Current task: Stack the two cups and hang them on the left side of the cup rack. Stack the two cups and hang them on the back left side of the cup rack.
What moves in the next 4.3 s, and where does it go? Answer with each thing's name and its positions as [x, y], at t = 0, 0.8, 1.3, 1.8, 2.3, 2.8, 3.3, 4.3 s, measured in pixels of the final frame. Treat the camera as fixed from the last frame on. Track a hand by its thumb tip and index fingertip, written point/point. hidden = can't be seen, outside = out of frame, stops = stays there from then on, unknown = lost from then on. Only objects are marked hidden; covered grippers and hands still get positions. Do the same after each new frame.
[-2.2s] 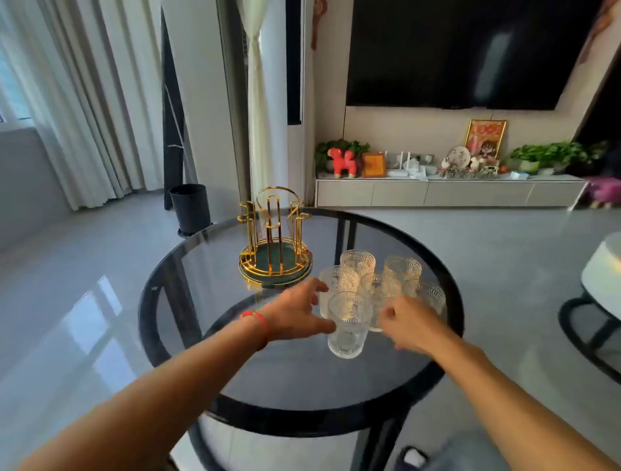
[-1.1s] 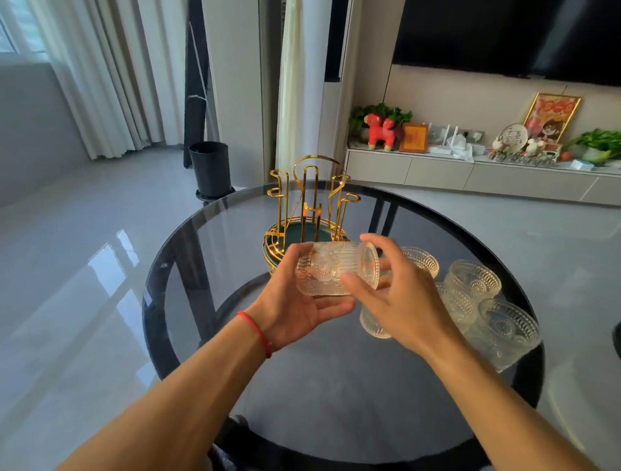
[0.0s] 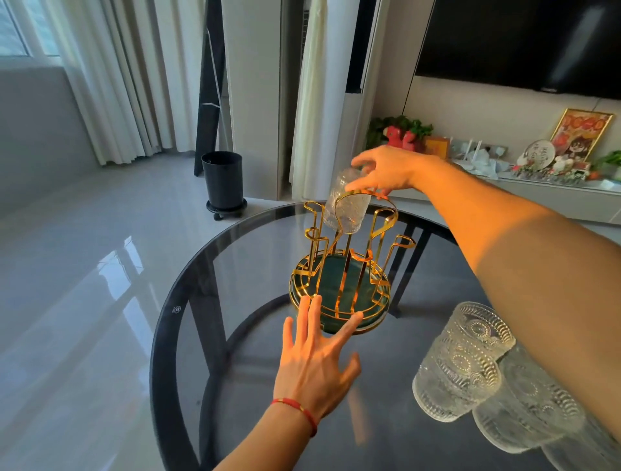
clear patterned glass cup: [347, 201] [347, 220] stops
clear patterned glass cup: [454, 380] [454, 380] [454, 380] [453, 384] [418, 346] [385, 174] [309, 187] [310, 228]
left hand: [359, 352]/[357, 308] [357, 351]/[356, 308] [419, 379]/[410, 338] [464, 389]/[430, 336] [413, 336]/[398, 310] [367, 360]/[363, 321] [355, 367]/[356, 321] [355, 360]/[346, 328]
right hand: [346, 190]/[348, 163] [384, 180]/[379, 181] [447, 371]/[481, 354] [437, 381]/[485, 348] [440, 365]/[439, 309] [415, 144]/[426, 110] [288, 159]/[306, 140] [327, 204]/[325, 188]

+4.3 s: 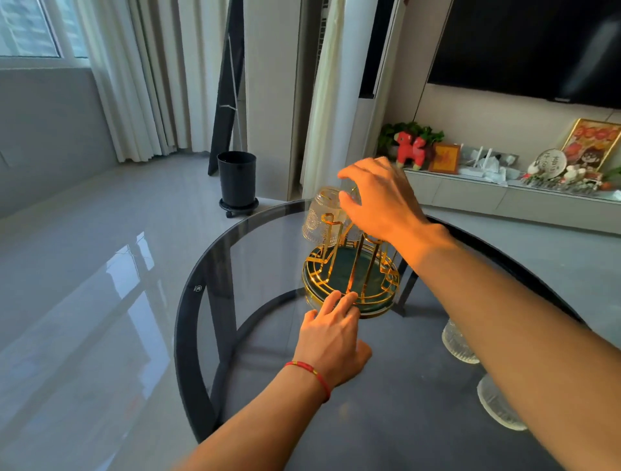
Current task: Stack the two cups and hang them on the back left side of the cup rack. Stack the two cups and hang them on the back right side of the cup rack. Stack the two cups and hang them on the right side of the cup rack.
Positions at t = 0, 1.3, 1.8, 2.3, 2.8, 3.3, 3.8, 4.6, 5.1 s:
clear patterned glass cup: [459, 343] [433, 314] [412, 304] [488, 219] [415, 192] [397, 218] [397, 223] stops
clear patterned glass cup: [499, 402] [499, 402] [499, 402] [499, 402] [499, 402] [499, 402] [499, 402] [525, 385] [490, 372]
left hand: [366, 339]/[357, 311] [463, 338]/[422, 286] [406, 292]/[402, 287] [388, 349]/[384, 311] [385, 351]/[375, 315] [385, 351]/[373, 317] [381, 349]/[374, 315] [450, 380]/[445, 329] [536, 427]/[488, 340]
right hand: [344, 190]/[342, 176] [416, 345]/[441, 283] [453, 298]/[434, 273] [519, 197]/[536, 191] [416, 175]/[437, 155] [400, 220]/[403, 183] [408, 227]/[409, 188] [517, 392]/[557, 346] [481, 416]/[496, 328]

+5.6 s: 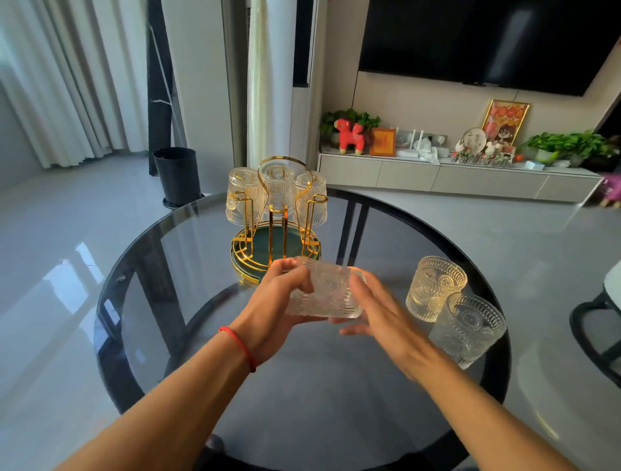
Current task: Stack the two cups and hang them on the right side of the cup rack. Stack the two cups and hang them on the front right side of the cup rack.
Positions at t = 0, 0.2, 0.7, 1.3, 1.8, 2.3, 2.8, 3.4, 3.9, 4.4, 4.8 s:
clear patterned glass cup: [325, 289] [322, 285] [295, 191] [244, 207] [241, 223] [242, 219] stops
clear patterned glass cup: [467, 330] [467, 330] [467, 330] [467, 330] [467, 330] [467, 330] [460, 330] [412, 326] [333, 272] [342, 197] [309, 206]
left hand: [314, 291]/[313, 271] [300, 291]/[306, 267] [282, 304]/[277, 263] [282, 300]/[273, 260] [283, 298]/[273, 262] [318, 307]/[327, 279] [361, 321]/[371, 298] [433, 351]/[400, 296] [338, 270]/[324, 258] [296, 307]/[301, 268] [288, 303]/[299, 271]
right hand: [349, 278]/[338, 270] [339, 275]/[339, 262] [296, 187]/[325, 147] [228, 187]/[248, 159] [228, 206]/[251, 190] [330, 260]/[333, 235] [433, 328]/[480, 290] [380, 353]/[418, 263] [356, 263]/[350, 260] [349, 184]/[379, 166] [305, 195]/[327, 164]

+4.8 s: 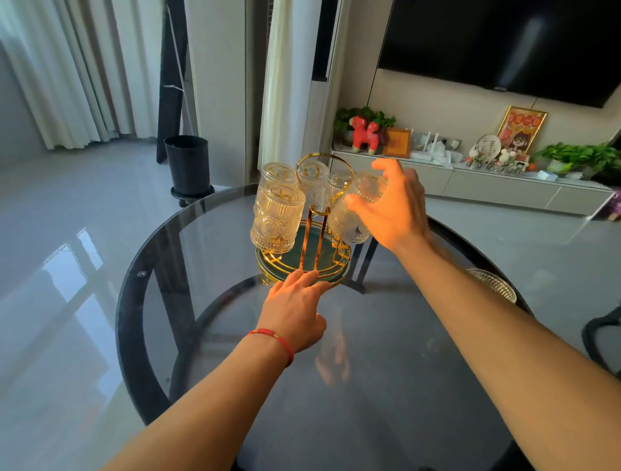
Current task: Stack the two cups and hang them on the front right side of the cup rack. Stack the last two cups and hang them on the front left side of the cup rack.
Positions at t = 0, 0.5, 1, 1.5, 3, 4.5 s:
clear patterned glass cup: [357, 209] [350, 225] [359, 226] stops
clear patterned glass cup: [491, 286] [491, 286] [491, 286] [460, 302] [330, 203] [316, 236]
left hand: [322, 311]/[333, 277] [322, 304]/[330, 276] [359, 312]/[366, 272] [419, 327]/[398, 284] [340, 326]/[334, 302] [338, 314]/[334, 304]
right hand: [349, 196]/[374, 164] [338, 221]/[358, 192] [442, 310]/[474, 264] [437, 322]/[456, 276] [318, 188]/[343, 157] [361, 238]/[355, 204]

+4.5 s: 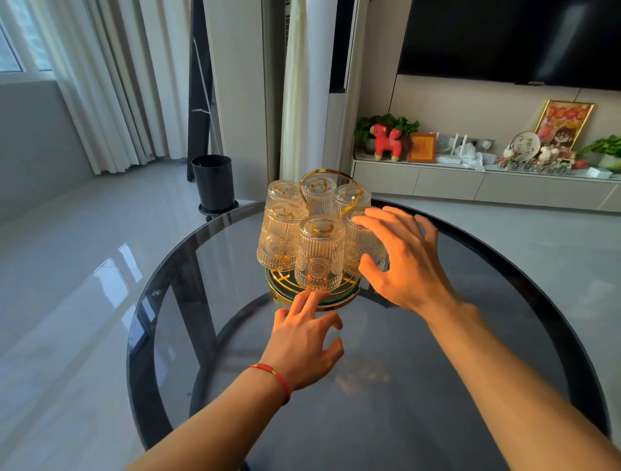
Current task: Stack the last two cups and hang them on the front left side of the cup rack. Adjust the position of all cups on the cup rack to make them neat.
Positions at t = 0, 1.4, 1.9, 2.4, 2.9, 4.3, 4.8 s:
left hand: [345, 336]/[342, 324] [339, 334]/[339, 302] [338, 331]/[336, 300] [332, 327]/[335, 301] [329, 332]/[330, 301] [325, 331]/[329, 297] [324, 331]/[328, 295]
right hand: [366, 256]/[360, 219] [363, 163]/[351, 170] [369, 171]/[354, 180] [367, 170]/[353, 180] [315, 143]/[313, 175] [266, 146]/[280, 196] [247, 153]/[271, 192]

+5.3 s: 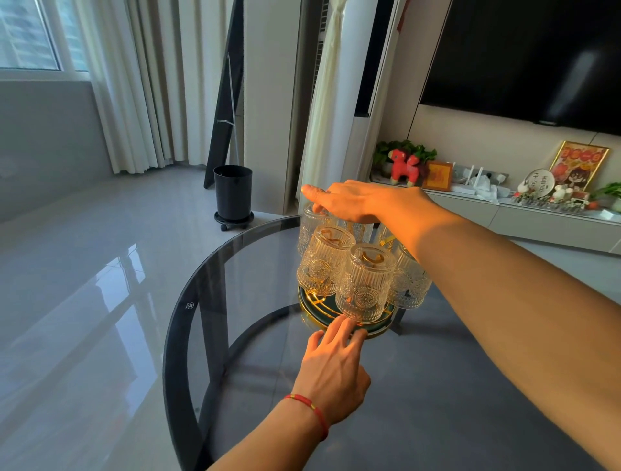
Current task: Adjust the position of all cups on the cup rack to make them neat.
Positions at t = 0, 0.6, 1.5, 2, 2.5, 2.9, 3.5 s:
left hand: [362, 364]/[366, 328] [364, 369]/[366, 331] [363, 368]/[366, 329] [362, 368]/[367, 328] [363, 372]/[366, 340] [334, 292]/[340, 259] [330, 274]/[332, 239]
right hand: [302, 188]/[318, 214] [320, 246]/[344, 229] [315, 256]/[341, 216] [353, 273]/[368, 237] [356, 280]/[367, 243] [409, 255]/[402, 237] [412, 269]/[407, 239]

